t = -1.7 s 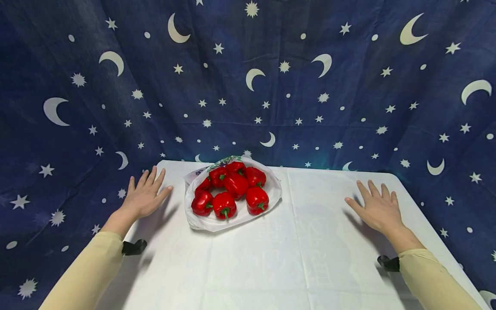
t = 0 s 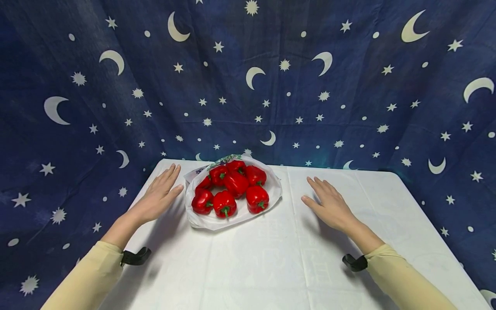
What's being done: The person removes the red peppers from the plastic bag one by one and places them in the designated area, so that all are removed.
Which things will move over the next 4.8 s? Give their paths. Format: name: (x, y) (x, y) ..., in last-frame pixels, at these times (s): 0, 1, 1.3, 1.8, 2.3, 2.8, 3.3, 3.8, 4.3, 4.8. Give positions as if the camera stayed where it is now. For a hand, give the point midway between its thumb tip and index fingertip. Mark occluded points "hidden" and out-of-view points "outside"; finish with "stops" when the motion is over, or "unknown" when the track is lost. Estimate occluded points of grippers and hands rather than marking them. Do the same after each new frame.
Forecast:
red bell pepper: (257, 199) (257, 199) (257, 199) (257, 199) (257, 199) (257, 199) (257, 199) (256, 199) (262, 198) (285, 190)
left hand: (180, 177) (197, 183) (200, 186) (199, 185) stops
right hand: (308, 188) (279, 195) (267, 195) (262, 192) (258, 193) (259, 192) (258, 192) (256, 191) (264, 191) (291, 182)

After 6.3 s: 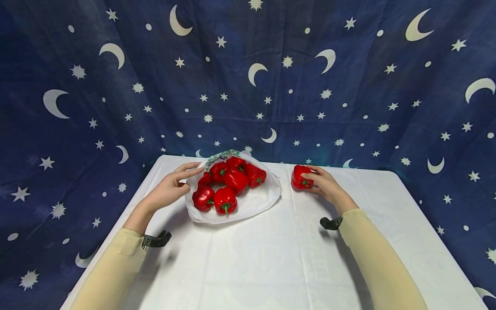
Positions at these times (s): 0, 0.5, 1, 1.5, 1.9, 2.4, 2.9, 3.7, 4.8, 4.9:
right hand: (307, 170) (308, 171) (308, 171) (307, 171) (311, 170) (324, 165) (325, 162) (290, 174) (244, 196) (242, 197)

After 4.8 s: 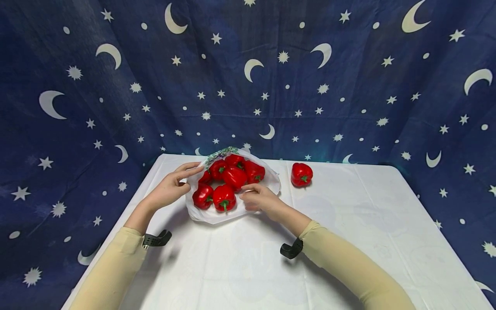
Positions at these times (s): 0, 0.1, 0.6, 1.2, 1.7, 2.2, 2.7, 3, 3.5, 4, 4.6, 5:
red bell pepper: (224, 198) (224, 198) (224, 199) (225, 202) (225, 205) (225, 204) (224, 204) (225, 204) (236, 200) (258, 196) (288, 188) (305, 181)
right hand: (242, 193) (240, 194) (235, 195) (231, 201) (229, 203) (224, 198) (223, 199) (225, 199) (238, 194) (261, 191) (294, 182) (311, 175)

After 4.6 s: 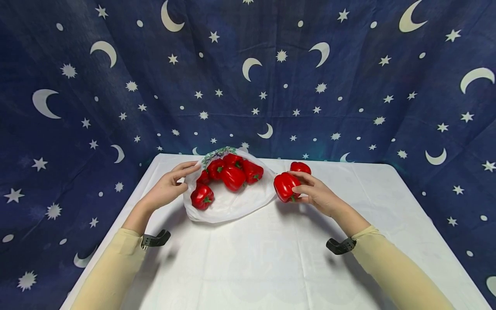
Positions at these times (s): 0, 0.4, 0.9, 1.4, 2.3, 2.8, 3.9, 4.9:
red bell pepper: (287, 187) (303, 180) (321, 172) (329, 170) (327, 173) stops
right hand: (293, 181) (310, 175) (328, 165) (335, 163) (332, 166) (331, 166) (334, 167) (340, 167)

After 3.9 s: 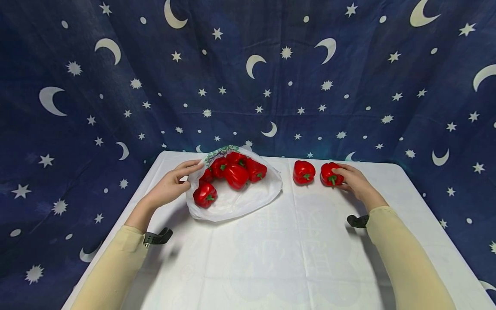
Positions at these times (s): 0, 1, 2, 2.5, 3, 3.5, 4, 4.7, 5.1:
right hand: (339, 166) (345, 167) (345, 156) (316, 164) (290, 178) (264, 190) (231, 201) (210, 193) (207, 187)

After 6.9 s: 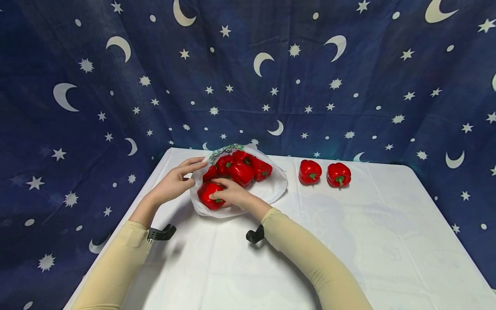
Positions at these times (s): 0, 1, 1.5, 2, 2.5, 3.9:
red bell pepper: (212, 195) (225, 197) (244, 192) (271, 192) (299, 193) (370, 170)
right hand: (211, 189) (225, 191) (245, 186) (274, 186) (305, 186) (380, 163)

